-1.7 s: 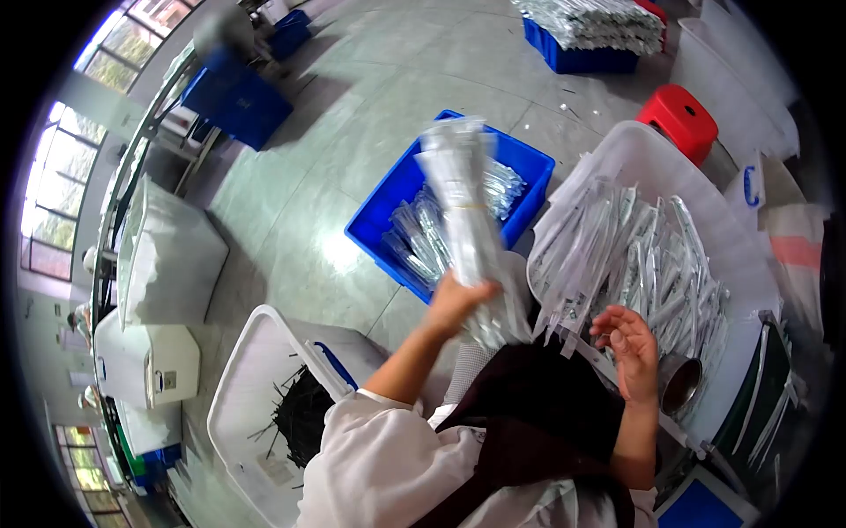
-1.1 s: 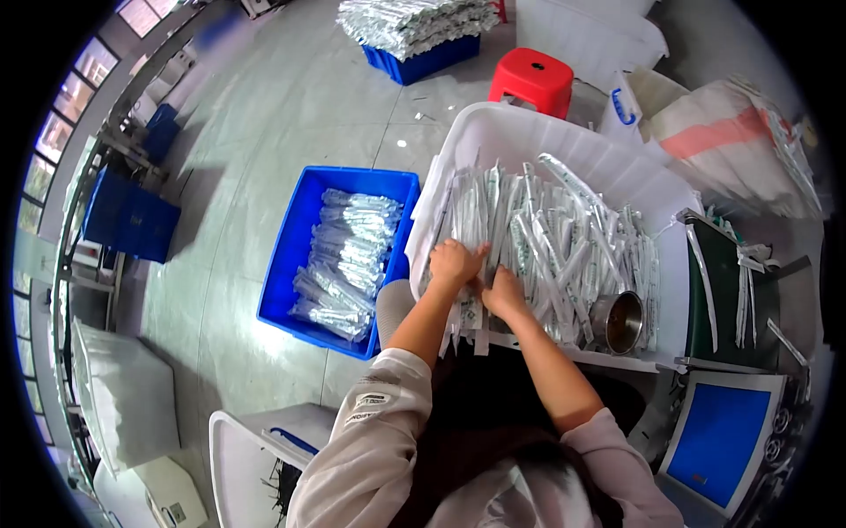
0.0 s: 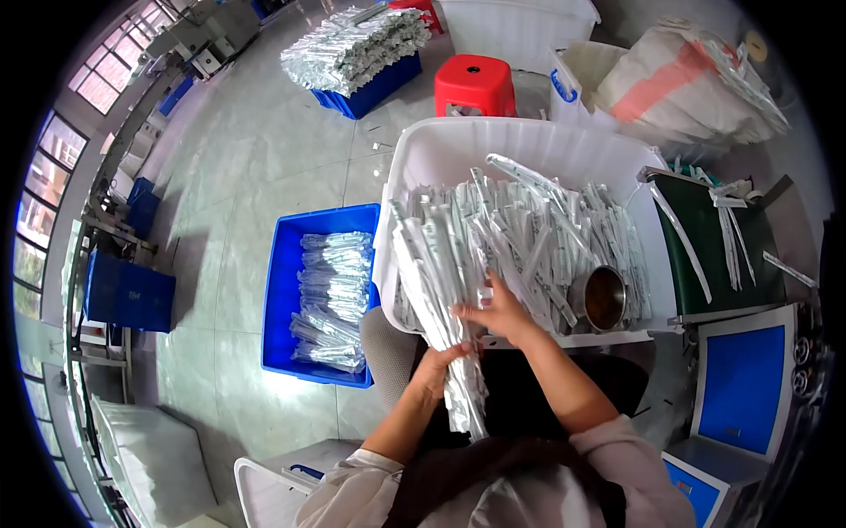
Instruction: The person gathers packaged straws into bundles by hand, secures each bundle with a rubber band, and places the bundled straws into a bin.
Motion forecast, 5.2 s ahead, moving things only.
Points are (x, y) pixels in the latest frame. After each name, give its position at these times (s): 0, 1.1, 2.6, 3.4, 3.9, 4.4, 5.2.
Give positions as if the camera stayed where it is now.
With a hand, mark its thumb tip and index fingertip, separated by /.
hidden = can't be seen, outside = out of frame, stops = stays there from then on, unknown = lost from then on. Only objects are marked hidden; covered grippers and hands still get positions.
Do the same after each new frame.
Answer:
bundle of wrapped straws: (443, 321) (437, 323) (502, 347) (467, 344) (494, 339) (516, 351) (531, 356)
left hand: (469, 345)/(473, 334) (446, 326)/(461, 316) (477, 323)/(523, 308) (464, 313)/(481, 299) (482, 330)/(523, 313) (530, 336)/(537, 315) (550, 344)/(555, 319)
right hand: (457, 310)/(463, 288) (445, 272)/(442, 275) (483, 253)/(486, 269) (537, 208)/(530, 220) (465, 264)/(467, 281) (598, 292)/(597, 291) (590, 293)/(587, 290)

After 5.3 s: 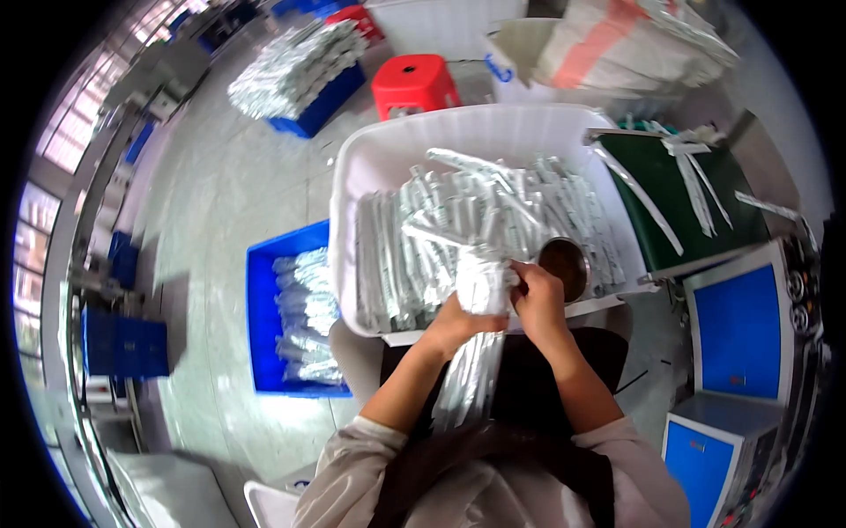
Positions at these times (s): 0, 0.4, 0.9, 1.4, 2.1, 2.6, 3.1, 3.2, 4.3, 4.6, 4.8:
bundle of wrapped straws: (476, 337) (454, 346) (434, 346) (457, 369) (279, 325) hidden hidden hidden hidden hidden hidden
bundle of wrapped straws: hidden hidden hidden hidden hidden (376, 252) (384, 256) (385, 261) (385, 278) (438, 322) (460, 335)
thin rubber band: (512, 275) (484, 274) (443, 285) hidden hidden hidden hidden hidden hidden hidden hidden
left hand: (501, 326)/(502, 291) (464, 354)/(488, 312) (439, 342)/(468, 312) (491, 360)/(508, 334) (294, 321)/(303, 315) (398, 262)/(360, 260) (404, 266)/(369, 267) (404, 267)/(362, 269) (393, 279)/(403, 279) (451, 365)/(475, 342) (460, 323)/(477, 310)
right hand: (520, 281)/(515, 266) (490, 260)/(485, 238) (460, 286)/(452, 257) (473, 321)/(450, 273) (397, 312)/(394, 283) (418, 297)/(423, 277) (424, 309)/(427, 302) (421, 308)/(423, 304) (413, 273)/(414, 270) (413, 269)/(414, 239) (431, 274)/(442, 242)

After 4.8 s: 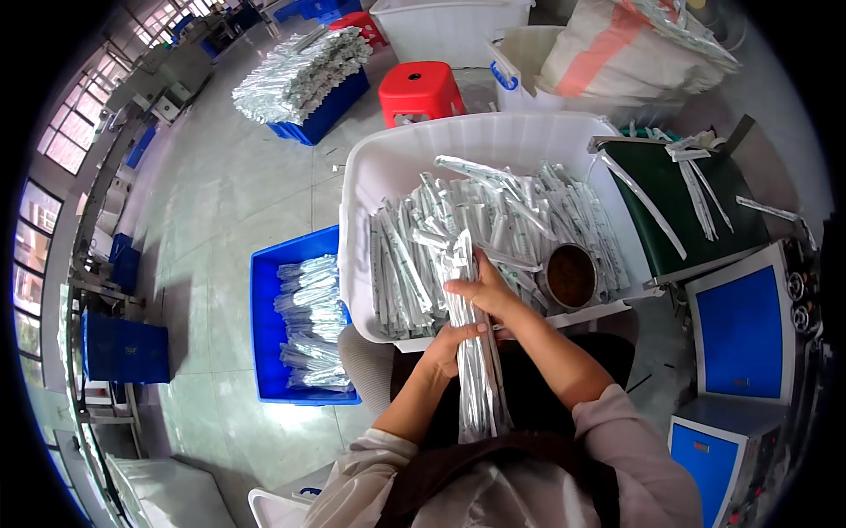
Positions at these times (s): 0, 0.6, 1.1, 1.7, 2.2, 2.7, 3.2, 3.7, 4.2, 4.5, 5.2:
bundle of wrapped straws: (475, 341) (424, 351) (456, 360) (495, 344) (523, 347) (495, 338) (490, 346) (482, 355) (505, 380) (476, 352) (285, 312)
left hand: (475, 328)/(490, 316) (422, 335)/(432, 316) (452, 324)/(482, 311) (500, 338)/(519, 324) (527, 339)/(544, 323) (501, 327)/(510, 300) (503, 339)/(513, 313) (473, 356)/(514, 330) (533, 380)/(554, 354) (485, 414)/(503, 379) (317, 309)/(309, 307)
right hand: (447, 280)/(455, 248) (474, 267)/(481, 260) (468, 338)/(478, 326) (478, 250)/(486, 209) (529, 269)/(524, 265) (566, 282)/(563, 284) (526, 305)/(526, 279) (542, 317)/(536, 310) (519, 345)/(500, 308) (481, 338)/(454, 312) (482, 302)/(481, 293)

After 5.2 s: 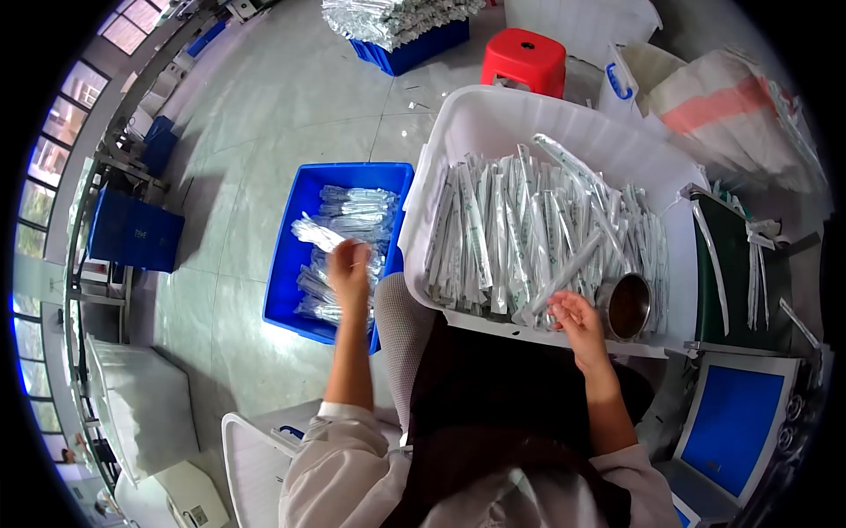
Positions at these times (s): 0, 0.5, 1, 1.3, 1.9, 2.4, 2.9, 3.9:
bundle of wrapped straws: hidden (473, 236) (473, 237) (476, 235) (463, 238) (461, 246) (490, 280) (577, 351)
left hand: (370, 250)/(359, 244) (511, 252)/(457, 241) (506, 254)/(464, 243) (501, 252)/(461, 235) (470, 244)/(465, 247) (471, 260)/(472, 251) (494, 311)/(464, 285) (584, 342)/(601, 322)
right hand: (554, 305)/(554, 294) (534, 326)/(539, 312) (530, 312)/(530, 306) (533, 314)/(535, 311) (488, 254)/(491, 252) (470, 236)/(468, 234) (486, 264)/(466, 241) (626, 280)/(617, 280)

